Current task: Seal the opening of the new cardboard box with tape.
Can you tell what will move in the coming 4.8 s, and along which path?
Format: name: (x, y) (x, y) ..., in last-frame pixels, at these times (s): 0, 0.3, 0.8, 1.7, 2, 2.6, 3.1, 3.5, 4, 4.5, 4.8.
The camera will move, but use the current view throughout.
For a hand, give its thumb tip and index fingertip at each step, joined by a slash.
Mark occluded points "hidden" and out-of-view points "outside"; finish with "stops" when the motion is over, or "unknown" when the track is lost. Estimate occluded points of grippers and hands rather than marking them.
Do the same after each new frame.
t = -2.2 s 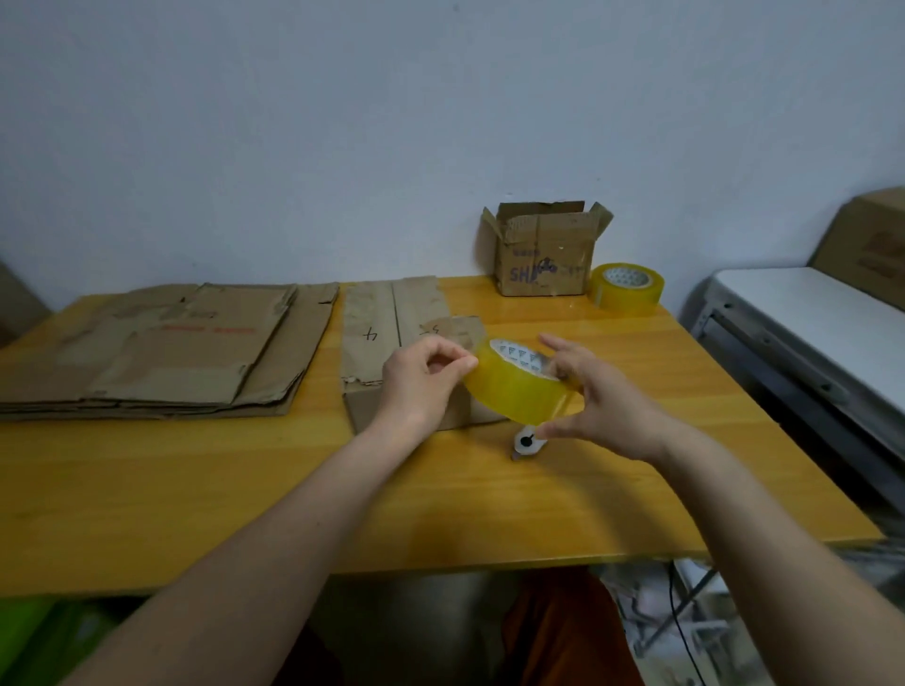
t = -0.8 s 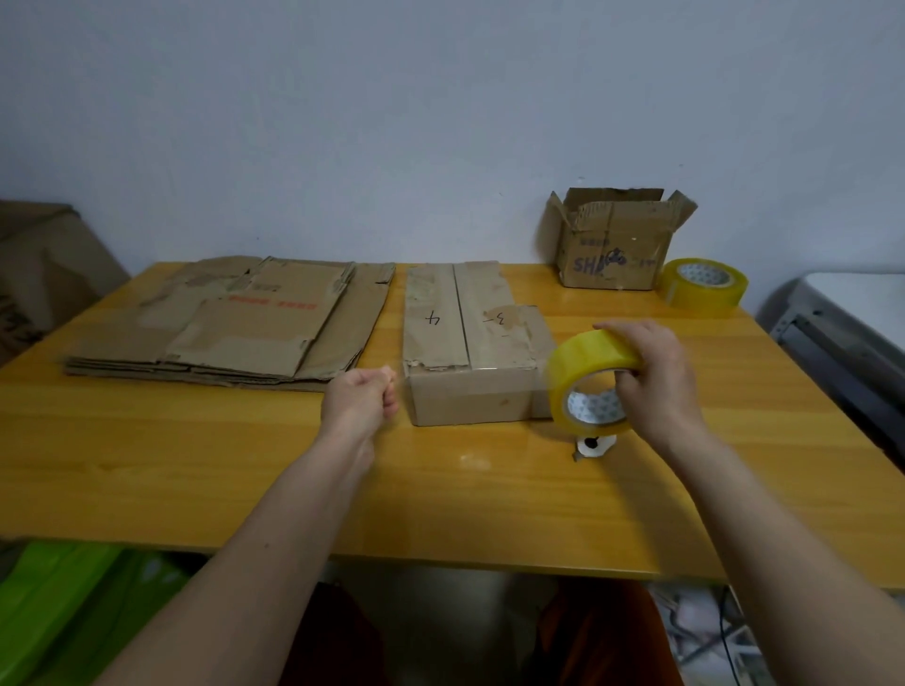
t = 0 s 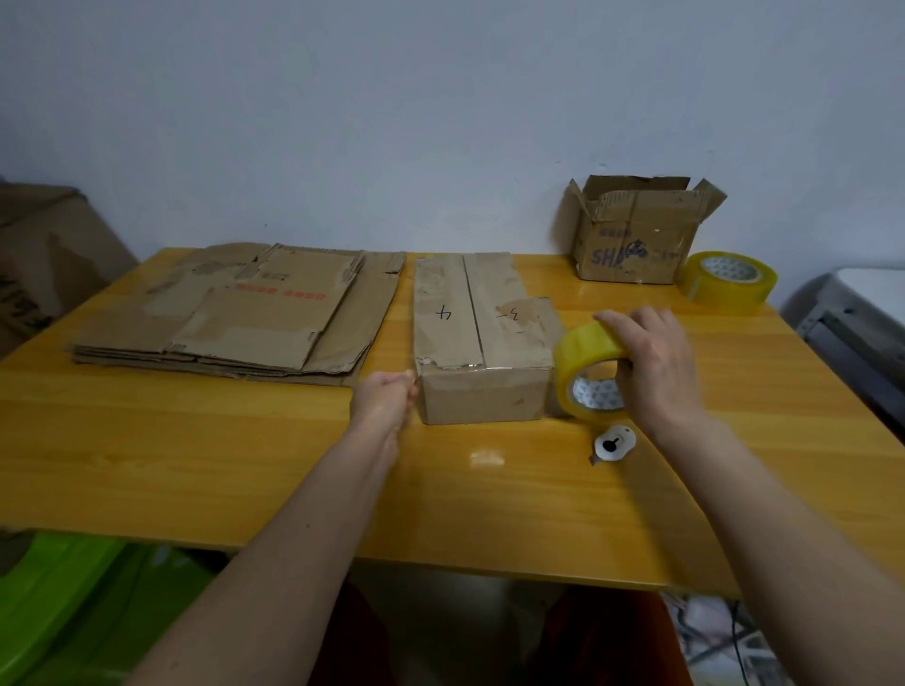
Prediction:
yellow tape roll: (597, 371) (594, 378) (543, 406) (512, 411) (512, 411) (523, 424) (548, 445) (511, 432) stops
cardboard box marked 3 and 4: (478, 335) (478, 335) (515, 311) (579, 327) (570, 314) (570, 314) (570, 314) (581, 321) (570, 322) stops
small white box cutter: (614, 444) (614, 444) (614, 444) (610, 412) (524, 325) (513, 325) (507, 326) (499, 313) (518, 344) (497, 353) (506, 358)
left hand: (407, 376)/(417, 383) (403, 366)/(403, 351) (525, 340)/(483, 340) (509, 346)/(507, 305) (464, 320)/(435, 321) (534, 383)/(501, 391) (537, 386)/(527, 398) (514, 376)/(506, 376) (499, 380)/(496, 383) stops
right hand: (650, 361)/(612, 317) (637, 371)/(607, 322) (532, 397)/(535, 344) (593, 417)/(599, 413) (507, 314)/(516, 319) (493, 307)/(495, 329) (492, 309)/(498, 327) (483, 299)/(489, 315) (516, 346)/(499, 335) (491, 360)/(480, 348) (501, 364)/(488, 351)

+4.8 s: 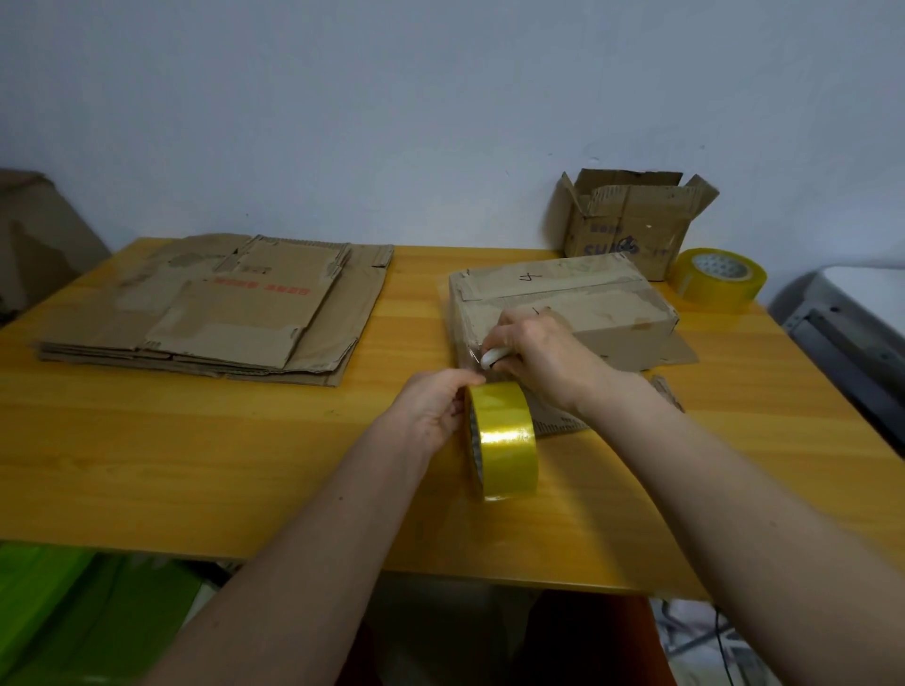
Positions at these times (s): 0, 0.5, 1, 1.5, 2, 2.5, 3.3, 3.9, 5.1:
yellow tape roll: (502, 440) (499, 438) (500, 441) (506, 447) (515, 452) (512, 449) (508, 438) (727, 441) (724, 444)
cardboard box marked 3 and 4: (563, 321) (563, 321) (563, 321) (563, 321) (563, 321) (563, 321) (563, 321) (569, 326) (470, 351)
small white box cutter: (496, 358) (589, 440) (610, 443) stops
left hand: (490, 386)/(484, 381) (490, 386)/(486, 381) (487, 383)/(487, 382) (475, 388)/(475, 382) (486, 391)/(467, 364) (483, 387)/(481, 374) (482, 371)/(485, 372) (544, 319)/(556, 293) (469, 356)/(474, 337)
right hand: (491, 364)/(478, 351) (584, 448)/(586, 433) (468, 339)/(461, 304) (494, 329)/(489, 321) (493, 374)/(514, 384) (500, 374)/(516, 389) (507, 366)/(532, 394) (676, 451)/(696, 445) (514, 344)/(503, 337)

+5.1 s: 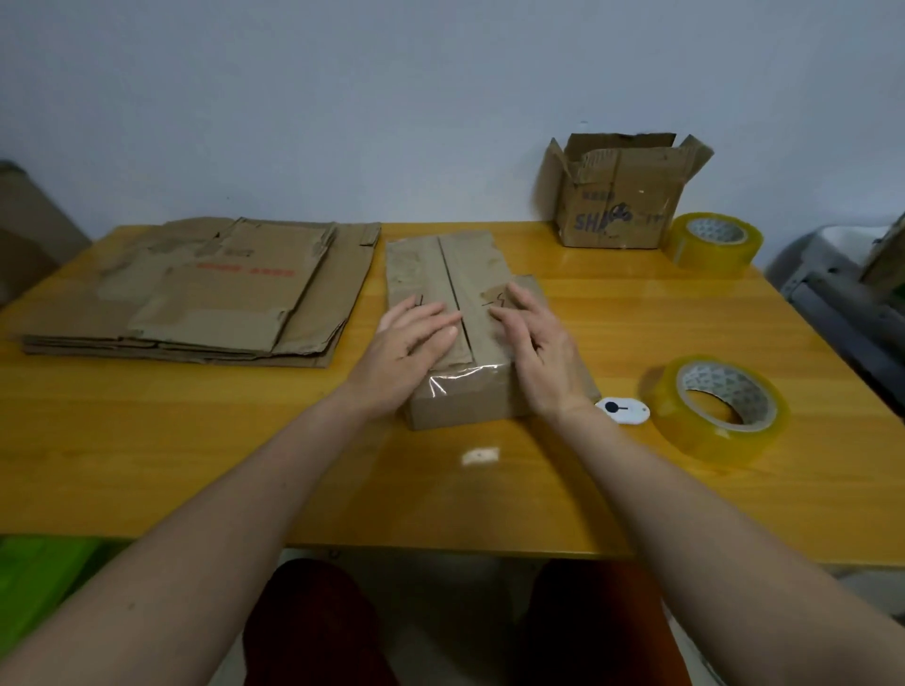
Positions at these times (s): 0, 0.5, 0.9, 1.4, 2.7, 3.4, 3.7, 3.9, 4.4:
cardboard box marked 3 and 4: (458, 325) (448, 326) (448, 323) (447, 325) (450, 315) (451, 308) (418, 313) (418, 313) (432, 303)
left hand: (456, 330)/(462, 311) (449, 425)/(436, 327) (414, 444)/(427, 325) (370, 396)/(414, 320) (361, 363)/(394, 311) (411, 300)/(431, 294) (491, 329)/(472, 301) (486, 313)/(472, 302) (423, 341)/(415, 313)
right hand: (502, 316)/(492, 309) (470, 394)/(478, 310) (427, 392)/(431, 308) (387, 393)/(421, 310) (399, 356)/(424, 340) (524, 311)/(521, 290) (483, 348)/(471, 318) (509, 320)/(493, 290) (447, 346)/(443, 309)

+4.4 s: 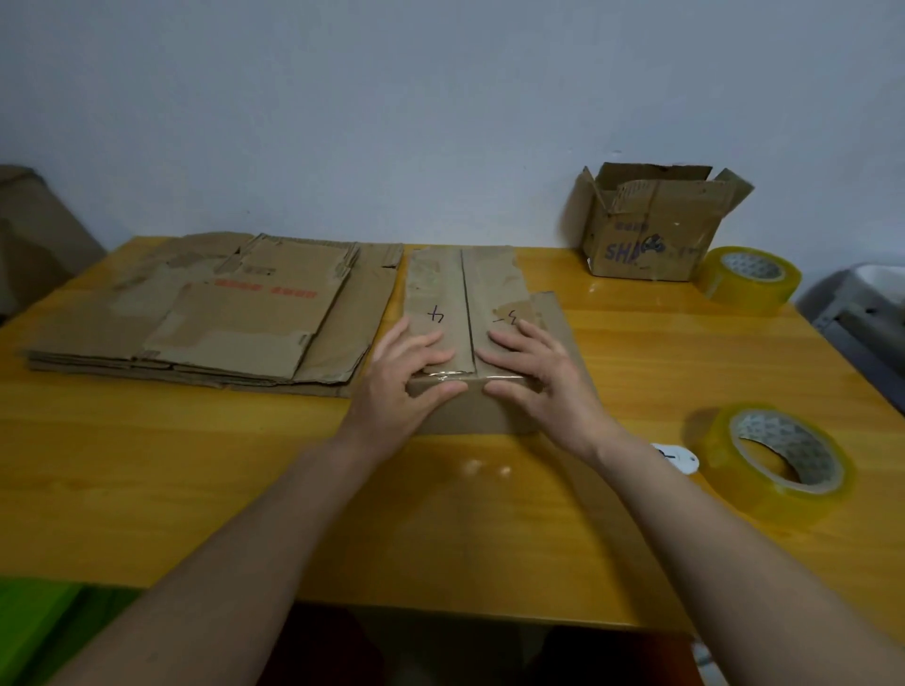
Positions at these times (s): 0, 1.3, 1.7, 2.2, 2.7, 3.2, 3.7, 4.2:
cardboard box marked 3 and 4: (470, 337) (478, 344) (482, 339) (474, 340) (516, 333) (465, 322) (480, 333) (507, 380)
small white box cutter: (674, 458) (674, 458) (674, 458) (672, 445) (669, 433) (669, 416) (695, 380) hidden
left hand: (462, 379)/(451, 346) (480, 371)/(457, 355) (488, 348)/(472, 317) (520, 376)/(481, 314) (477, 350)/(505, 325) (602, 365)/(560, 300) (549, 392)/(559, 343) (484, 452)/(528, 424)
right hand: (486, 385)/(481, 343) (530, 402)/(519, 342) (529, 407)/(522, 349) (632, 438)/(621, 418) (658, 413)/(653, 404) (662, 404)/(651, 395) (698, 378)/(695, 370) (631, 363)/(626, 343)

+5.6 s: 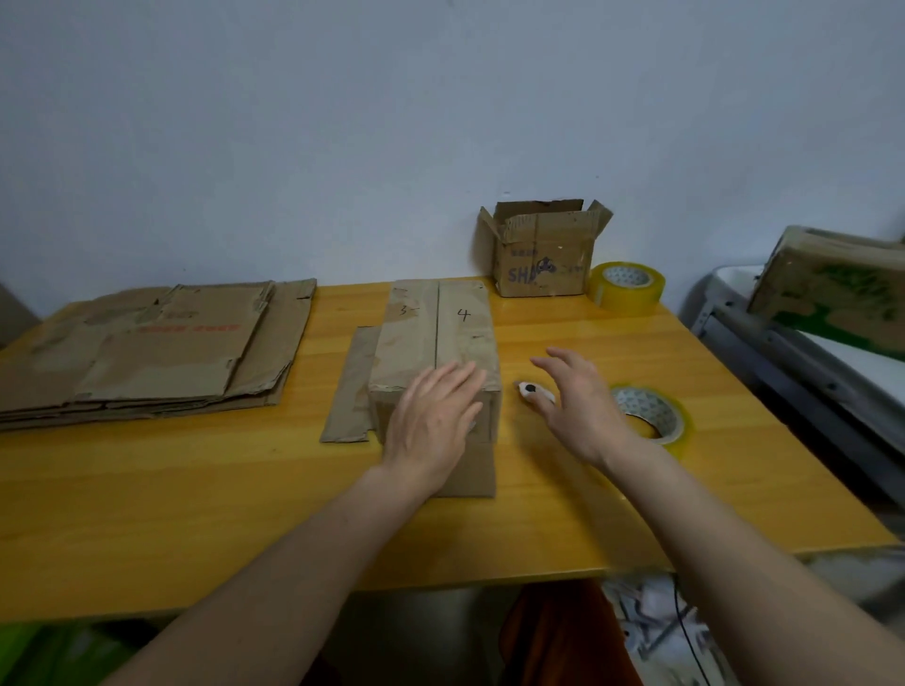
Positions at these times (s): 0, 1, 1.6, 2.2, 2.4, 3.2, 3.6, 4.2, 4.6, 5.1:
yellow tape roll: (645, 423) (481, 354) (441, 370) (470, 318) (479, 328) (491, 355) (476, 353) (474, 333) (484, 337) (468, 332)
cardboard box marked 3 and 4: (438, 365) (421, 359) stops
left hand: (474, 395)/(483, 362) (402, 368)/(438, 322) (394, 344)/(396, 343) (389, 345)/(397, 343) (414, 364)/(420, 358) (397, 397)/(399, 398) (402, 385)/(402, 385) (396, 372)/(402, 371) (347, 379)/(348, 383) (349, 375)/(358, 379)
right hand: (528, 388)/(534, 352) (473, 399)/(483, 390) (428, 398)/(436, 382) (470, 328)/(486, 296) (489, 331)/(498, 300) (529, 347)/(536, 296) (501, 346)/(493, 336) (476, 328)/(476, 320) (507, 332)/(510, 307) (496, 318)/(499, 293)

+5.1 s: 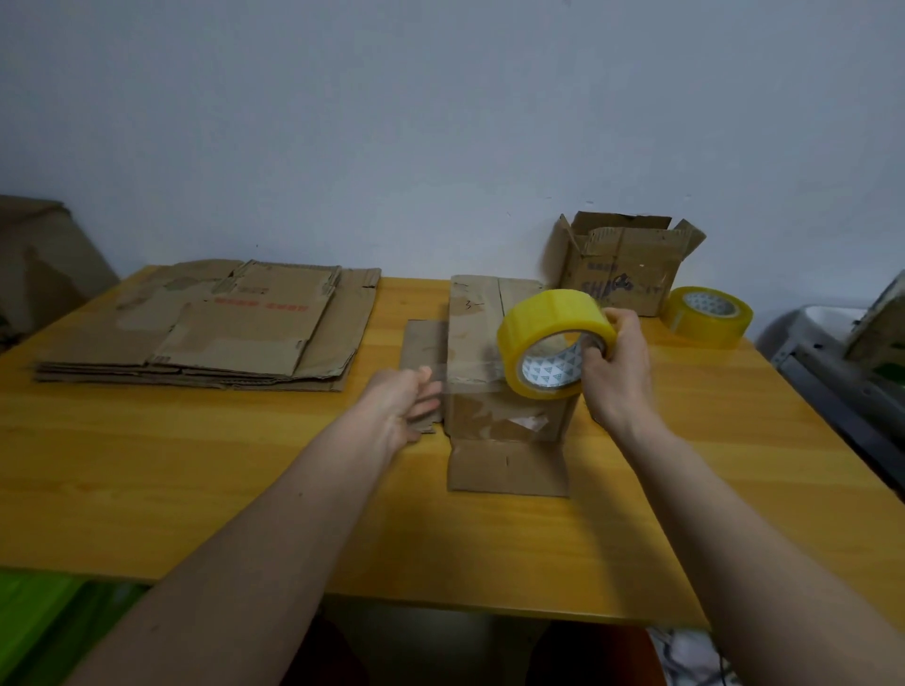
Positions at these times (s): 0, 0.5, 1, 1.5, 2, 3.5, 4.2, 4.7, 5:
yellow tape roll: (556, 345) (560, 344) (559, 343) (554, 343) (611, 350) (619, 401) (618, 398) (618, 398) (583, 404)
left hand: (426, 374)/(432, 379) (441, 391)/(446, 389) (430, 381)/(444, 360) (447, 421)/(471, 358) (461, 420)/(471, 355) (525, 434)/(536, 356) (472, 420)/(463, 354) (476, 414)/(434, 341) (477, 425)/(473, 350)
right hand: (592, 335)/(597, 309) (589, 338)/(595, 320) (589, 339)/(594, 320) (565, 352)/(575, 345) (638, 349)/(642, 329) (635, 406)/(642, 354) (537, 419)/(517, 367) (520, 421)/(503, 365) (572, 414)/(578, 339)

